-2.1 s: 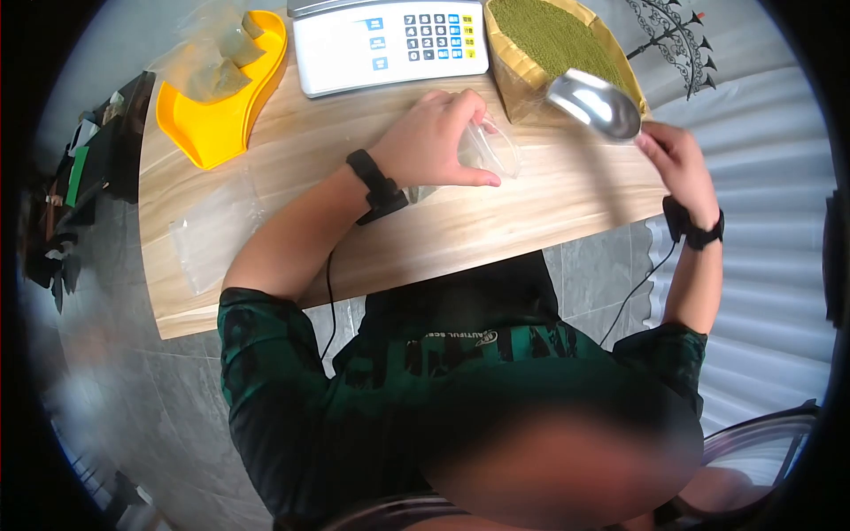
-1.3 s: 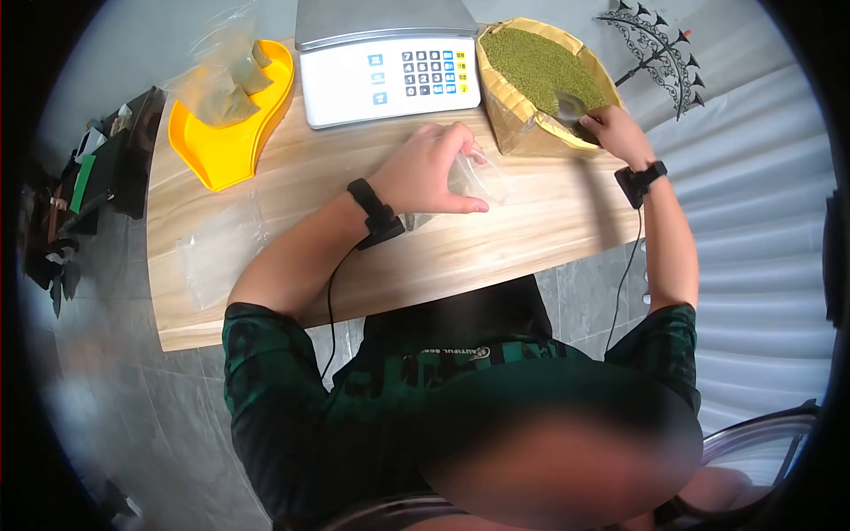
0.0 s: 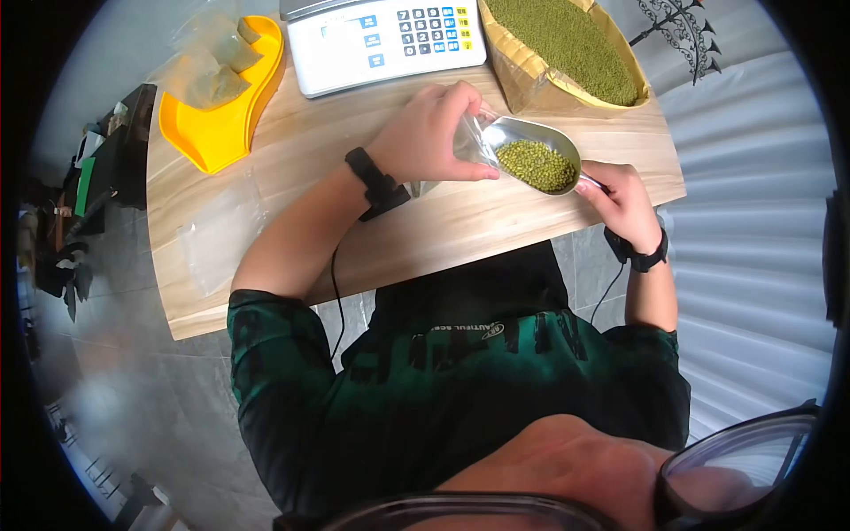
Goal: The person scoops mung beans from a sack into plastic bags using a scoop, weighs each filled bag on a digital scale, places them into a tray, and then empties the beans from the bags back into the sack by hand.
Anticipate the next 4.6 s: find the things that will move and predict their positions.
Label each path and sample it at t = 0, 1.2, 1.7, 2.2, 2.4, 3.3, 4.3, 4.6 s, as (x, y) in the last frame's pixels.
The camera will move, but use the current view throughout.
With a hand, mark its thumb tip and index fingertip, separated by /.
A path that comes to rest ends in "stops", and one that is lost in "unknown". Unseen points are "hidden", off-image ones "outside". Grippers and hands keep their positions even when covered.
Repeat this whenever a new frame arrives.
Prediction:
metal scoop: (537, 157) (577, 101) (587, 70) stops
clear plastic zip bag: (462, 149) (472, 144) (468, 139) (464, 131) (446, 45) outside stops
left hand: (485, 170)/(468, 116) (485, 166)/(462, 112) (481, 161)/(470, 106) (471, 136)/(461, 127) (412, 13)/(383, 3) (429, 4)/(424, 3) (433, 83)/(453, 106) (422, 79)/(450, 109)
right hand: (580, 182)/(575, 169) (620, 135)/(618, 126) (618, 104)/(611, 74) (515, 100)/(505, 90) (507, 1)/(505, 3) (446, 13)/outside (433, 81)/(409, 89) (424, 88)/(407, 96)

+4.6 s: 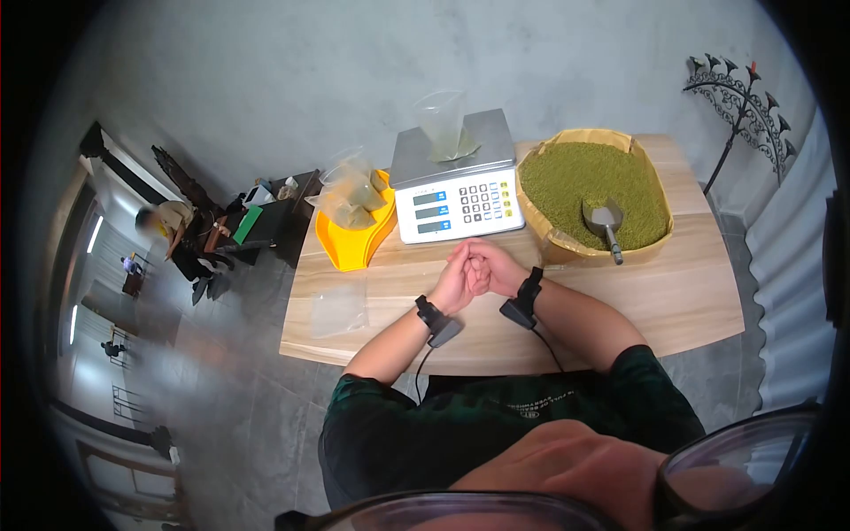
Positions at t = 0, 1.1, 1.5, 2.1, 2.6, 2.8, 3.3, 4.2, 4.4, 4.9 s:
clear plastic zip bag: (445, 127) (445, 127) (445, 127) (445, 127) (445, 127) (445, 127) (445, 127) (365, 198) (342, 226) (339, 219)
left hand: (463, 242)/(480, 264) (465, 240)/(481, 256) (462, 241)/(478, 256) (467, 245)/(476, 254) (450, 245)/(458, 268) (432, 239)/(447, 261) (436, 110)/(424, 83) (339, 185)/(337, 185) (319, 215)/(319, 216) (317, 209)/(318, 213)
right hand: (468, 248)/(456, 253) (468, 246)/(454, 257) (467, 243)/(453, 258) (468, 242)/(452, 255) (468, 249)/(462, 267) (466, 242)/(464, 255) (466, 246)/(474, 257) stops

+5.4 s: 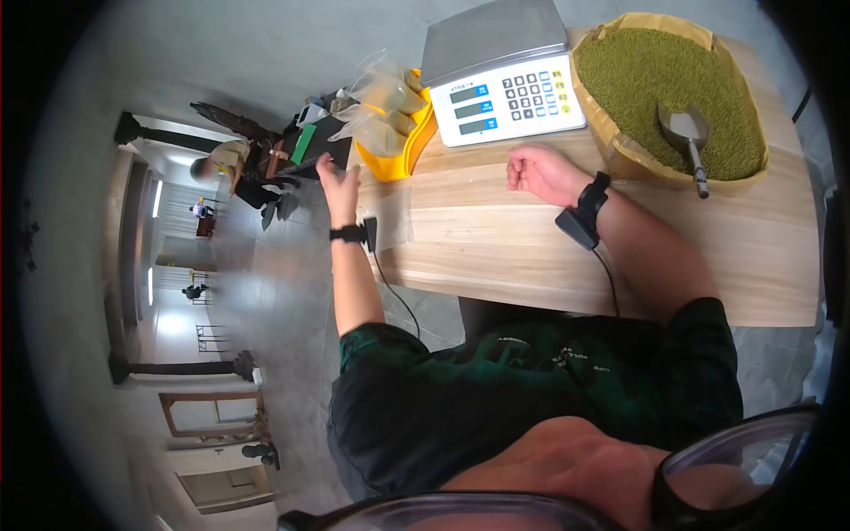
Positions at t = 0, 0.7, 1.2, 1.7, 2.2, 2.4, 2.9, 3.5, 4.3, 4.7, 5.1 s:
metal scoop: (688, 133) (688, 133) (688, 133) (688, 133) (683, 127) (690, 121) (695, 102) (721, 103) (590, 188) (564, 192) (541, 177)
clear plastic zip bag: (390, 218) (481, 186) (501, 164) (517, 156) (508, 168) (509, 168) (506, 166) (505, 167) (509, 178) (503, 181) (499, 177)
left hand: (356, 166)/(334, 155) (485, 189)/(486, 199) (506, 168)/(511, 167) (501, 150)/(502, 157) (517, 167)/(517, 176) (516, 166)/(516, 176) (515, 164)/(515, 175) (512, 162)/(511, 174) (520, 177)/(520, 187) (519, 179)/(516, 191) (514, 172)/(514, 183)
right hand: (513, 150)/(524, 165) (511, 151)/(516, 161) (507, 159)/(511, 157) (531, 158)/(533, 166) (679, 141)/(703, 154) (686, 143)/(709, 157) (691, 112)/(708, 114) (715, 154)/(730, 161) (597, 239)/(606, 235) (572, 222)/(585, 212) (540, 192)/(554, 178)

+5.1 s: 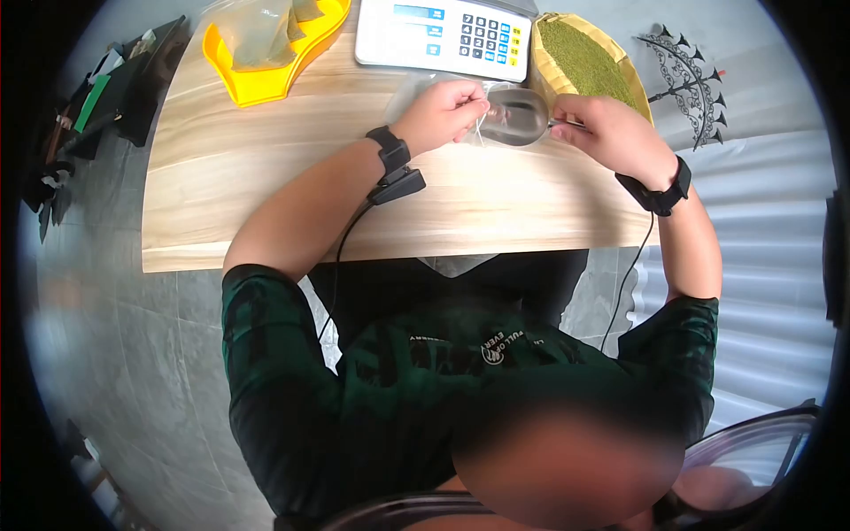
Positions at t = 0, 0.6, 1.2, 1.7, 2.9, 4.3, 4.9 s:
metal scoop: (513, 117) (625, 116) (598, 101) (632, 105) (515, 125) (590, 97) (632, 107)
clear plastic zip bag: (449, 109) (466, 108) (464, 106) (466, 104) (454, 108) (465, 103) (466, 104)
right hand: (558, 130)/(566, 120) (654, 135)/(657, 138) (609, 114)/(616, 120) (639, 135)/(638, 141) (561, 147)/(565, 141) (603, 112)/(607, 115) (640, 138)/(638, 139)

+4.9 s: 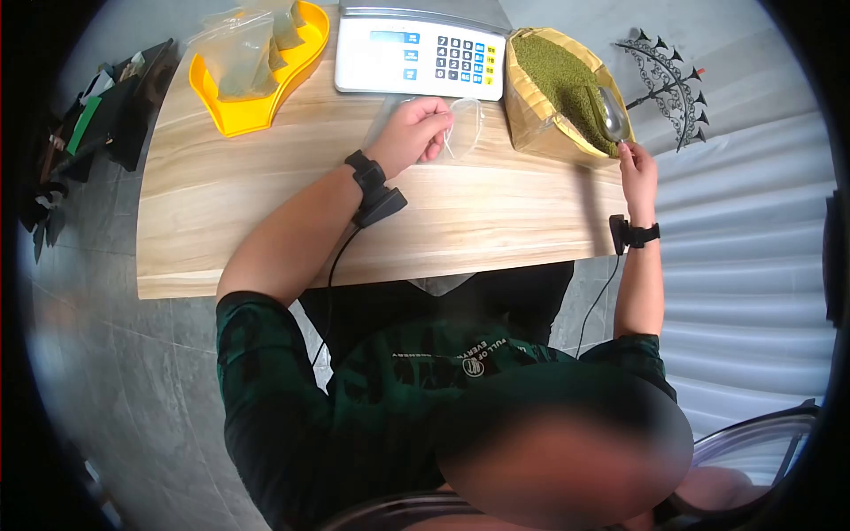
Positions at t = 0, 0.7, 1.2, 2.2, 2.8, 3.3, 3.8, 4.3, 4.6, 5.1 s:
metal scoop: (610, 115) (523, 132) (480, 130) (584, 120) (594, 122) (611, 111) (508, 137) (477, 126) (497, 127) (604, 130)
right hand: (619, 146)/(617, 148) (557, 169)/(552, 163) (524, 138)/(533, 134) (601, 133)/(604, 135) (609, 148)/(606, 150) (619, 147)/(612, 144) (549, 170)/(545, 162) (516, 132)/(526, 132) (543, 138)/(543, 137) (631, 162)/(624, 160)

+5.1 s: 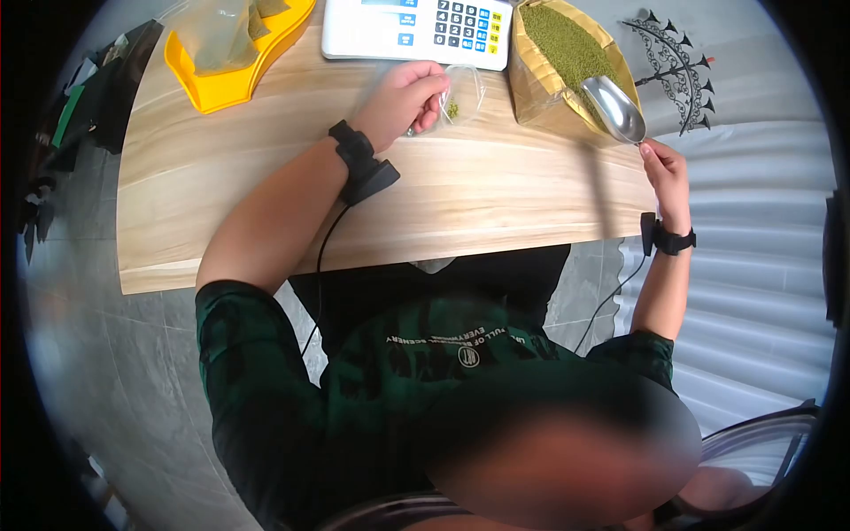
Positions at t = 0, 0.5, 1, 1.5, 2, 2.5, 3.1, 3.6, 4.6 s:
metal scoop: (615, 110) (585, 92) (611, 102) (625, 102) (572, 102) (473, 96) (496, 93) (609, 84) (644, 128)
clear plastic zip bag: (444, 98) (441, 99) (448, 98) (449, 97) (445, 100) (431, 100) (438, 99) (444, 98) (464, 67)
left hand: (445, 81)/(443, 93) (444, 81)/(441, 95) (447, 80)/(443, 95) (445, 78)/(443, 92) (444, 79)/(441, 93) (445, 77)/(440, 94) (445, 78)/(442, 93) (444, 79)/(440, 92) (450, 0)/(440, 16)
right hand: (642, 146)/(634, 143) (600, 99)/(602, 100) (625, 131)/(622, 133) (632, 137)/(628, 134) (597, 149)/(589, 141) (519, 104)/(529, 101) (551, 95)/(558, 89) (631, 101)/(636, 105) (510, 44)/(500, 36)

